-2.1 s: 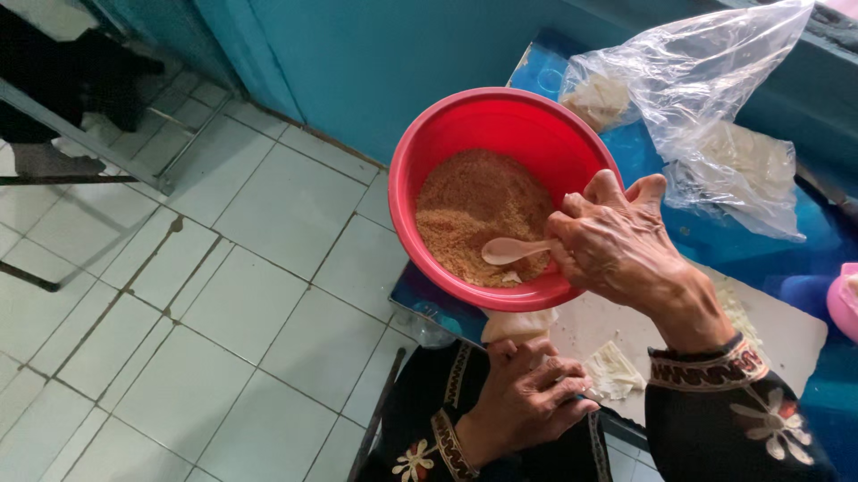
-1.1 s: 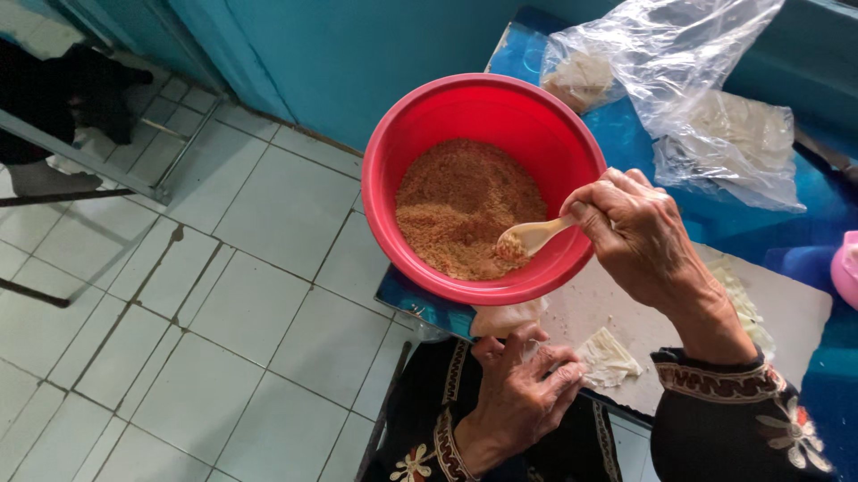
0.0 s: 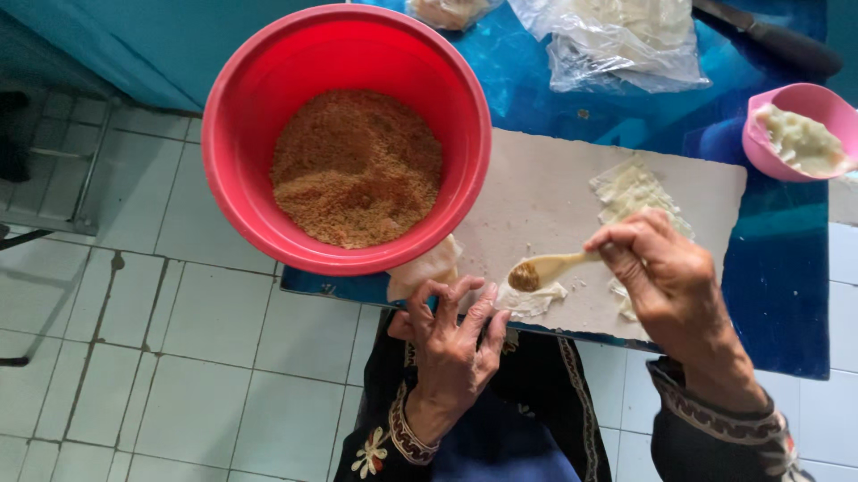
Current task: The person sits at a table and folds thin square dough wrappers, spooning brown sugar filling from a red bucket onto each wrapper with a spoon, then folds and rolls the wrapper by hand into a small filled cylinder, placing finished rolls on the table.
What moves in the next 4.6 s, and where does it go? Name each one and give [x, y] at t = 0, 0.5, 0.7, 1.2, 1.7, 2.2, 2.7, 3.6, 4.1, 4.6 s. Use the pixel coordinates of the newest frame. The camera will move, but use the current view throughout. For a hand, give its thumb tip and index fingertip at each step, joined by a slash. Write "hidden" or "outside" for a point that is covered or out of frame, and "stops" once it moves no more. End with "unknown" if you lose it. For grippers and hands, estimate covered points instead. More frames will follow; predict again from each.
small plastic spoon: [550, 266] [551, 281] [552, 280] [555, 281] [544, 286] [546, 287] [511, 191] [437, 203] stops
left hand: [501, 315]/[492, 287] [505, 311]/[493, 287] [504, 307]/[498, 295] [506, 307]/[508, 289] [507, 305]/[502, 278] [507, 303]/[494, 278] [510, 312]/[495, 289] [519, 315]/[521, 293] [520, 326]/[526, 296] [520, 306]/[521, 281]
right hand: [600, 246]/[594, 243] [597, 276]/[594, 270] [601, 279]/[598, 274] [601, 277]/[602, 272] [594, 298]/[590, 288] [598, 298]/[594, 290] [582, 200]/[570, 190] [566, 302]/[567, 292] [552, 319]/[540, 303] [531, 333]/[527, 294]

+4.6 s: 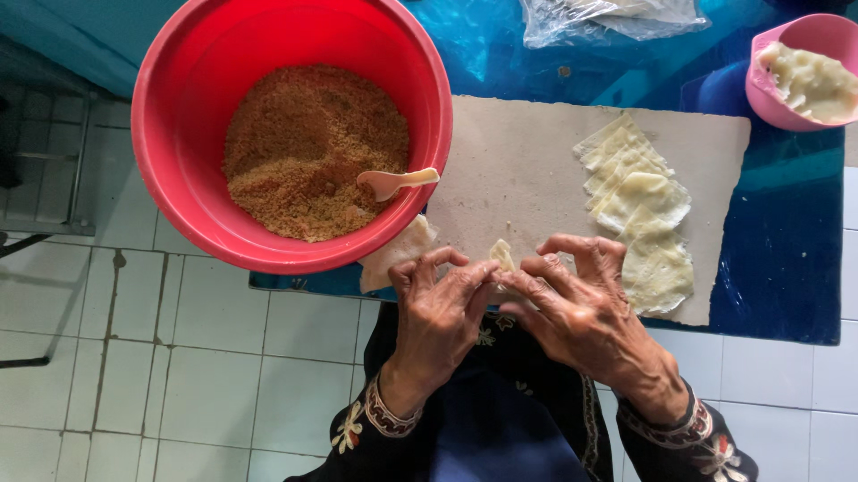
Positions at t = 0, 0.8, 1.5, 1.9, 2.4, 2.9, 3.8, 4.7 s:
thin square dough wrapper: [501, 265] [497, 262] [498, 259] [496, 255] [496, 247] [489, 246] [447, 211] [447, 211]
thin square dough wrapper: [658, 274] [658, 274] [658, 274] [658, 274] [658, 274] [658, 274] [658, 274] [696, 254]
left hand: [495, 286]/[494, 259] [485, 283]/[494, 265] [490, 278]/[497, 259] [485, 273]/[491, 254] [477, 269]/[493, 241] [478, 261]/[488, 228] [520, 311]/[522, 276] [612, 315]/[636, 289]
right hand: [509, 313]/[501, 273] [505, 281]/[512, 267] [511, 276]/[508, 265] [511, 265]/[506, 258] [515, 255]/[507, 249] [512, 267]/[506, 231] [668, 306]/[665, 285] [750, 233]/[746, 232]

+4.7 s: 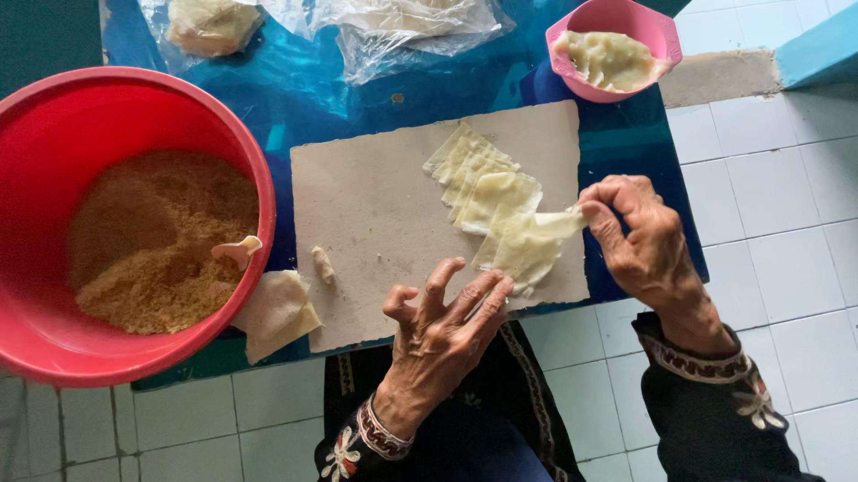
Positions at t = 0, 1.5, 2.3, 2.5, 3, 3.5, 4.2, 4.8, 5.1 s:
small plastic spoon: [239, 250] [239, 250] [239, 250] [219, 232] [208, 231] [361, 245] [427, 294] [439, 288] [320, 208]
thin square dough wrapper: [543, 238] [393, 274] [395, 292] [395, 292] [395, 292] [395, 292] [401, 305] stops
left hand: [499, 312]/[508, 283] [364, 289]/[358, 284] [363, 327]/[356, 328] [359, 329]/[353, 328] [352, 335]/[343, 328] [358, 349]/[356, 335] [368, 345]/[373, 327] [365, 352]/[373, 325] [376, 356]/[383, 327]
right hand: [587, 204]/[589, 203] [429, 265]/[421, 265] [237, 226]/[220, 200] [221, 220]/[232, 206] [190, 219]/[196, 216] [356, 233]/[351, 227] [457, 294]/[426, 288] [447, 295]/[430, 282] [304, 212]/[293, 210]

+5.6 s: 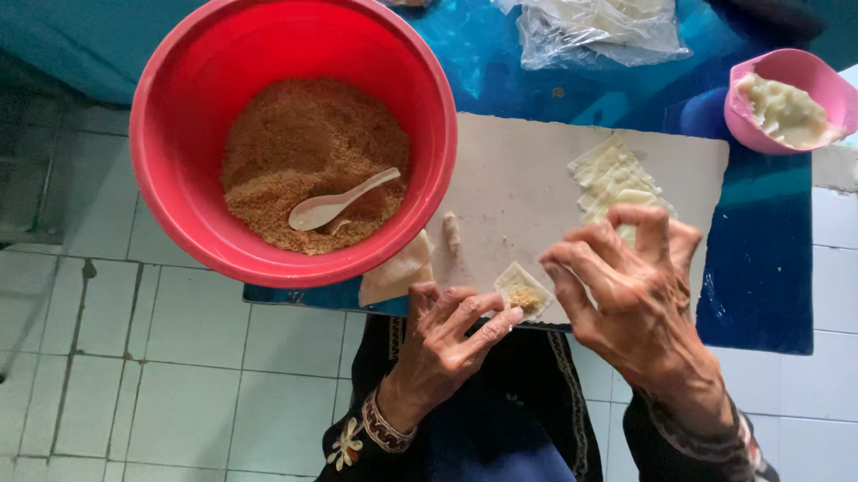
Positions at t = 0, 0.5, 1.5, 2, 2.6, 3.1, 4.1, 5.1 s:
left hand: [498, 333]/[519, 310] [504, 322]/[524, 299] [504, 323]/[518, 315] [512, 329]/[515, 319] [508, 330]/[511, 318] [506, 327]/[511, 320] [498, 314]/[510, 292] [504, 305]/[513, 281]
right hand: [547, 273]/[544, 258] [550, 310]/[557, 299] [547, 313]/[553, 302] [539, 327]/[539, 302] [530, 322]/[530, 297] [528, 319]/[536, 297] [523, 312]/[527, 300] [527, 305]/[526, 288]

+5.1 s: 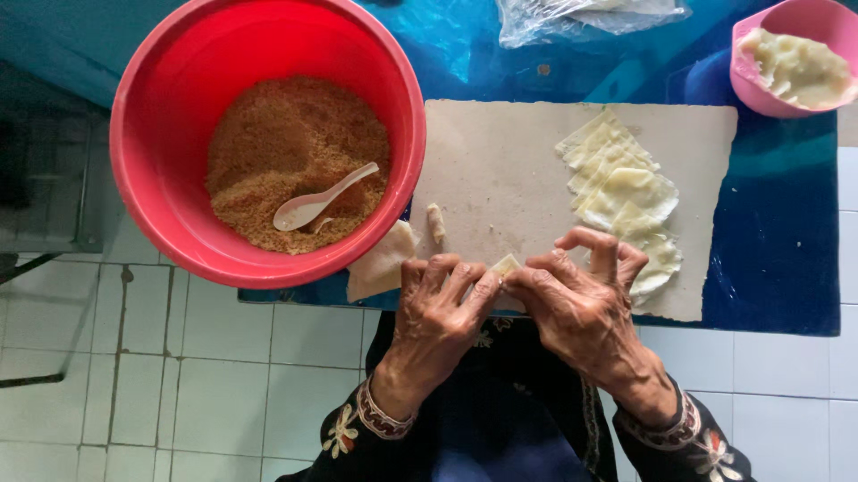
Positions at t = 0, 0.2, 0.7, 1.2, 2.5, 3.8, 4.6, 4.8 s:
thin square dough wrapper: [505, 272] [507, 270] [507, 268] [508, 266] [478, 199] [457, 198] stops
thin square dough wrapper: hidden hidden hidden hidden [633, 254] [644, 226] [645, 196] [606, 196]
left hand: [491, 293]/[498, 269] [487, 291]/[497, 266] [488, 289]/[493, 264] [499, 280]/[497, 262] [411, 317]/[377, 284] [595, 289]/[611, 249] [595, 252]/[614, 225] [592, 269]/[586, 237]
right hand: [515, 292]/[512, 275] [526, 295]/[516, 276] [521, 288]/[515, 272] [526, 277]/[516, 265] [478, 213]/[478, 198] [687, 229]/[694, 218] [689, 207]/[692, 195] [630, 212]/[645, 197]

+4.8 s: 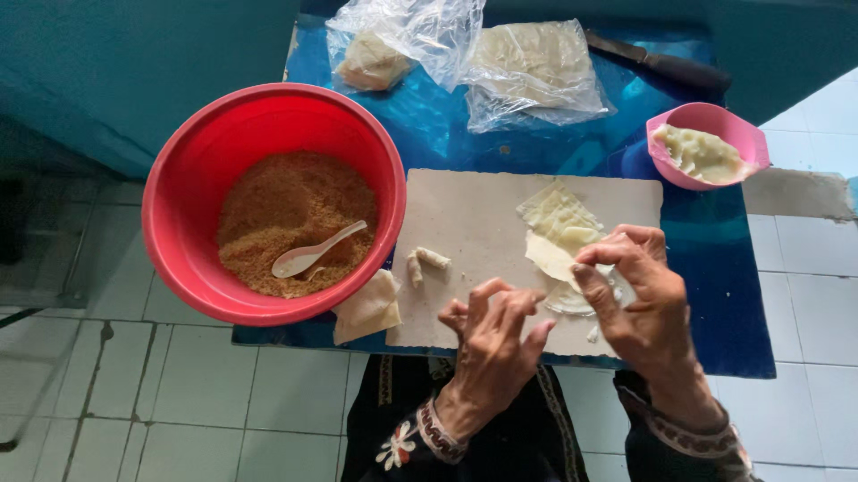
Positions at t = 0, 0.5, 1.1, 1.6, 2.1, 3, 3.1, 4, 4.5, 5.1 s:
small plastic spoon: [315, 253] [315, 253] [308, 240] [289, 231] [286, 224] [372, 220] [372, 221] [500, 297] stops
thin square dough wrapper: [555, 260] [466, 310] [474, 306] [474, 306] [474, 306] [474, 306] [474, 306] [474, 306] [483, 305] [482, 306]
left hand: [549, 323]/[540, 294] [441, 345]/[444, 336] [444, 333]/[440, 317] [439, 337]/[434, 315] [451, 334]/[441, 317] [453, 343]/[430, 315] [449, 345]/[424, 310] [447, 330]/[440, 317] [452, 328]/[445, 313] [454, 327]/[447, 312]
right hand: [571, 273]/[582, 260] [479, 350]/[468, 334] [341, 225]/[344, 208] [334, 225]/[344, 215] [311, 215]/[312, 205] [411, 215]/[407, 212] [418, 213]/[412, 209] [543, 289]/[531, 280] [548, 291]/[536, 279] [547, 301]/[533, 289]

